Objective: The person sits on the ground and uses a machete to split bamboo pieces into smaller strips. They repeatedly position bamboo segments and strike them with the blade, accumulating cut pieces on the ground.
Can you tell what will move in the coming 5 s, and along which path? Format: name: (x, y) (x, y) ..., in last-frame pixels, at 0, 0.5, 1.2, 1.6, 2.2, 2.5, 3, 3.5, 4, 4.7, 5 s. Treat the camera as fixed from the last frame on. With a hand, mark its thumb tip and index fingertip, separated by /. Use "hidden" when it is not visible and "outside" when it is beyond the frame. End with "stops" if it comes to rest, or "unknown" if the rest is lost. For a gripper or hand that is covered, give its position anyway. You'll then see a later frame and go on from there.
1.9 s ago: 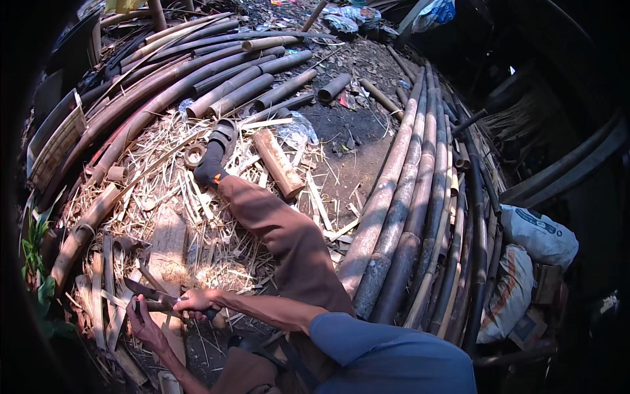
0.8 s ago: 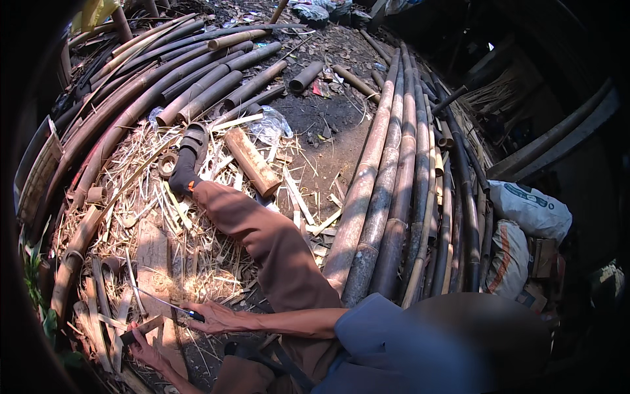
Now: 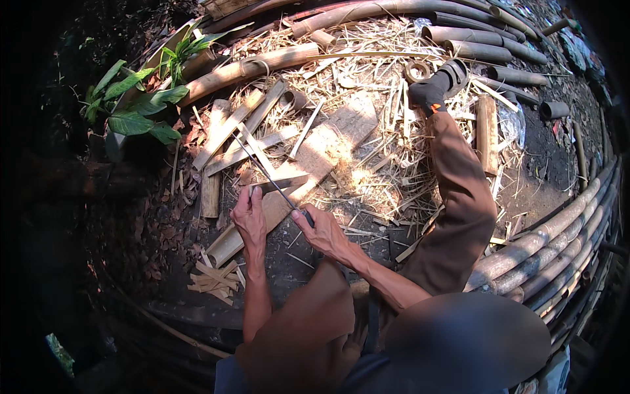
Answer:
machete with black handle: (279, 190) (329, 191) (284, 200) (298, 200) (297, 196) (325, 201) (329, 190) (390, 122) (347, 147) (337, 183) (294, 197)
short flat bamboo slat: (278, 184) (284, 179) (282, 188) (285, 192) (280, 192) (280, 188) (290, 194) (278, 234) (276, 236) (280, 183) (282, 193)
left hand: (257, 191)/(257, 191) (261, 179)/(261, 172) (260, 188)/(264, 194) (269, 193)/(271, 195) (268, 190)/(271, 196) (265, 188)/(262, 190) (299, 194)/(298, 188) (293, 225)/(292, 214) (278, 238)/(279, 218) (260, 175)/(261, 168) (248, 195)/(264, 196)
right hand: (296, 214)/(303, 213) (342, 210)/(351, 217) (310, 229)/(318, 230) (319, 226)/(326, 231) (328, 231)/(336, 231) (340, 223)/(348, 228) (356, 214)/(361, 202) (385, 160)/(390, 159) (369, 174)/(375, 173) (356, 229)/(356, 201) (320, 233)/(324, 221)

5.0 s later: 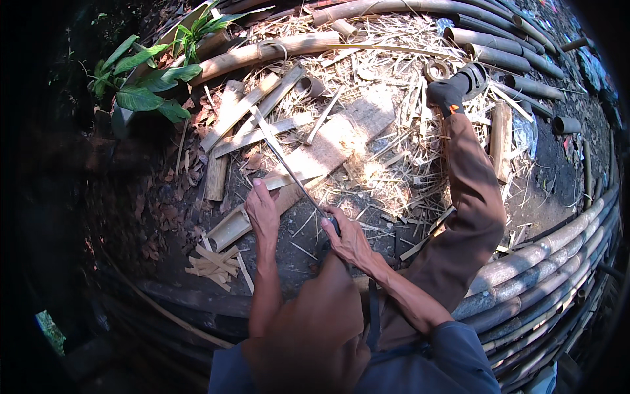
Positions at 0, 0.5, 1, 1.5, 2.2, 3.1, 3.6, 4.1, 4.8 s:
machete with black handle: (299, 184) (329, 189) (309, 187) (318, 184) (289, 183) (327, 179) (298, 193) (390, 108) (328, 148)
short flat bamboo slat: (287, 179) (293, 183) (287, 185) (289, 178) (298, 177) (290, 172) (302, 203) (297, 222) (290, 157)
left hand: (253, 179)/(269, 180) (271, 182)/(285, 186) (269, 182)/(283, 189) (262, 173)/(275, 183) (269, 173)/(282, 184) (278, 168)/(261, 158) (307, 208)/(309, 191) (298, 231)/(300, 207) (298, 161)/(291, 146)
right hand: (324, 223)/(328, 210) (340, 206)/(347, 214) (328, 214)/(336, 215) (329, 203)/(332, 208) (321, 206)/(323, 201) (338, 203)/(344, 203) (342, 199)/(352, 192) (397, 148)/(403, 151) (341, 202)/(343, 169)

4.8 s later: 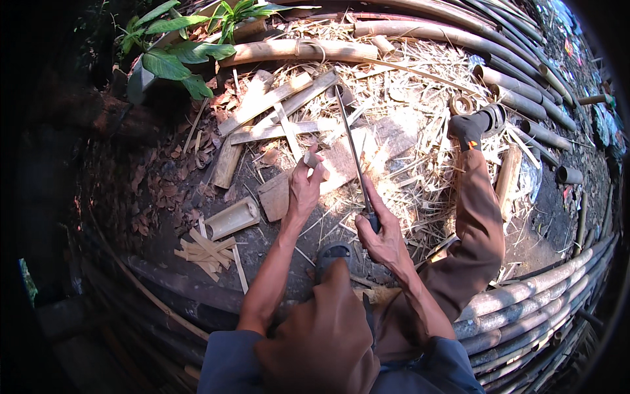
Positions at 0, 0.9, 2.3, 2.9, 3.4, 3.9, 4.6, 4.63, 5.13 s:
machete with black handle: (356, 161) (348, 172) (310, 173) (348, 192) (354, 191) (362, 167) stops
short flat bamboo slat: (312, 161) (339, 179) (325, 186) (313, 174) (318, 167) (332, 164) (348, 174) stops
left hand: (319, 166)/(314, 150) (345, 186)/(342, 174) (311, 182)/(316, 194) (275, 161)/(289, 175) (278, 154)/(294, 158) (341, 166)/(337, 160) (358, 180)/(348, 174) stops
right hand: (359, 215)/(366, 183) (359, 194)/(343, 191) (330, 213)/(346, 182) (354, 212)/(354, 215) (359, 220)/(362, 217) (374, 195)/(365, 180) (368, 191)/(355, 181) stops

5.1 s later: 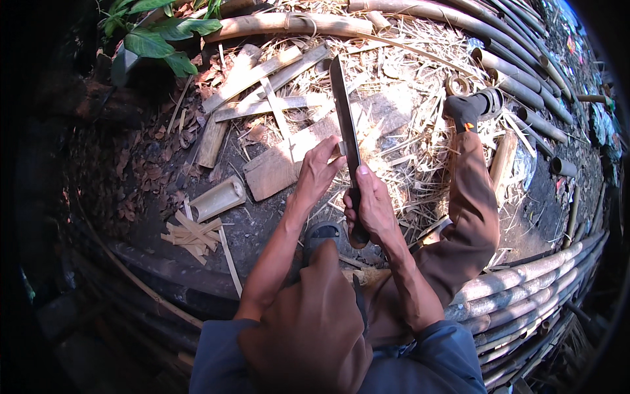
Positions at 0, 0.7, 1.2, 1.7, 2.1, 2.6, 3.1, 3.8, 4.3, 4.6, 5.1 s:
machete with black handle: (349, 146) (338, 125) (340, 128) (337, 120) (328, 105) (335, 129) (328, 135) (326, 140) (326, 139) (325, 148) (328, 164)
short flat bamboo slat: (341, 149) (338, 148) (338, 146) (326, 144) (322, 141) (326, 151) (333, 143) (343, 123) (339, 118) (342, 121) (333, 153)
left hand: (349, 155)/(340, 146) (346, 156)/(339, 147) (341, 158)/(338, 143) (326, 188)/(308, 157) (319, 184)/(304, 160) (312, 194)/(305, 180) (339, 150)/(323, 124) (359, 122)/(352, 114) (356, 116)/(353, 110) (361, 119)/(357, 114) (342, 154)/(339, 147)
right hand: (360, 167)/(345, 158) (349, 174)/(346, 153) (349, 175)/(349, 153) (349, 174)/(344, 155) (345, 169)/(339, 146) (345, 164)/(348, 143) (338, 165)/(340, 154) (337, 166)/(342, 156) (336, 168)/(341, 164) (339, 171)/(343, 164) (333, 191)/(341, 186)

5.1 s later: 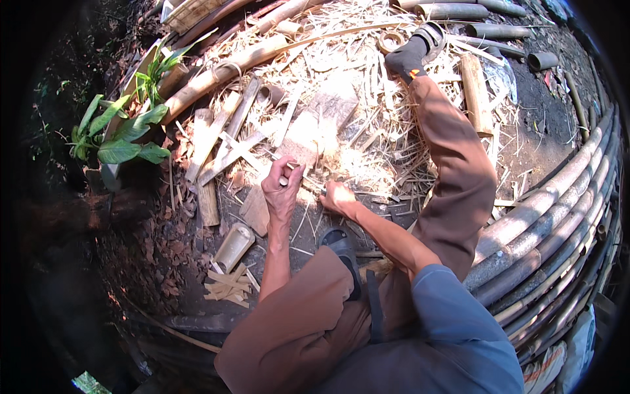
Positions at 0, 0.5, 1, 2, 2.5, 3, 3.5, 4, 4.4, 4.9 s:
machete with black handle: (305, 179) (315, 196) (323, 190) (315, 182) (317, 180) (304, 187) (278, 206) (282, 190) (317, 175) (320, 170)
short flat bamboo slat: (287, 172) (260, 179) (262, 178) (268, 180) (262, 177) (280, 210) (266, 193) (263, 187) (278, 187) (226, 278)
pale split bamboo strip: hidden (261, 192) (290, 215) stops
left hand: (295, 169)/(288, 165) (227, 186)/(227, 185) (241, 176)/(242, 176) (255, 190)/(236, 177) (251, 181)/(224, 176) (285, 196)/(292, 199) (242, 205)/(251, 200) (244, 197)/(254, 191) (259, 202)/(269, 197) (240, 284)/(244, 276)
right hand: (320, 200)/(328, 191) (335, 218)/(343, 209) (335, 216)/(347, 214) (325, 206)/(335, 210) (334, 204)/(343, 206) (330, 205)/(342, 205) (311, 221)/(325, 217) (321, 206)/(334, 207) (335, 197)/(343, 198) (341, 191)/(350, 200)

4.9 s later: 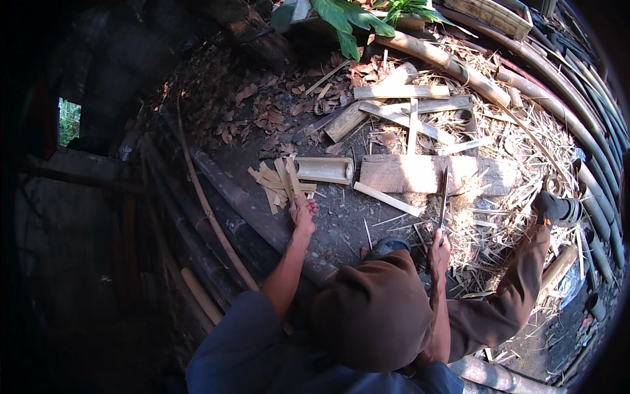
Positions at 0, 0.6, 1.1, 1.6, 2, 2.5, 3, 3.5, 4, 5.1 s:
machete with black handle: (443, 202) (438, 207) (426, 204) (401, 196) (424, 201) (416, 187) (477, 200) (466, 176) stops
pale split bamboo strip: (387, 199) (382, 196) (396, 165) (399, 165) (404, 163) (428, 170) (408, 142) (434, 164) (448, 184) (452, 183)
left hand: (298, 193)/(305, 193) (369, 184)/(370, 187) (379, 151)/(380, 154) (387, 152)/(384, 165) (401, 157)/(401, 157) (408, 199)/(413, 192) (416, 142)/(418, 138) (428, 154)/(443, 161) (446, 171)/(447, 188) (450, 172)/(452, 187)
right hand: (439, 230)/(433, 241) (436, 231)/(432, 244) (421, 233)/(424, 240) (407, 224)/(409, 233) (422, 225)/(419, 238) (442, 221)/(450, 222) (459, 229)/(457, 235) (455, 208)/(465, 189) (465, 200)/(447, 215) (464, 201)/(453, 193)

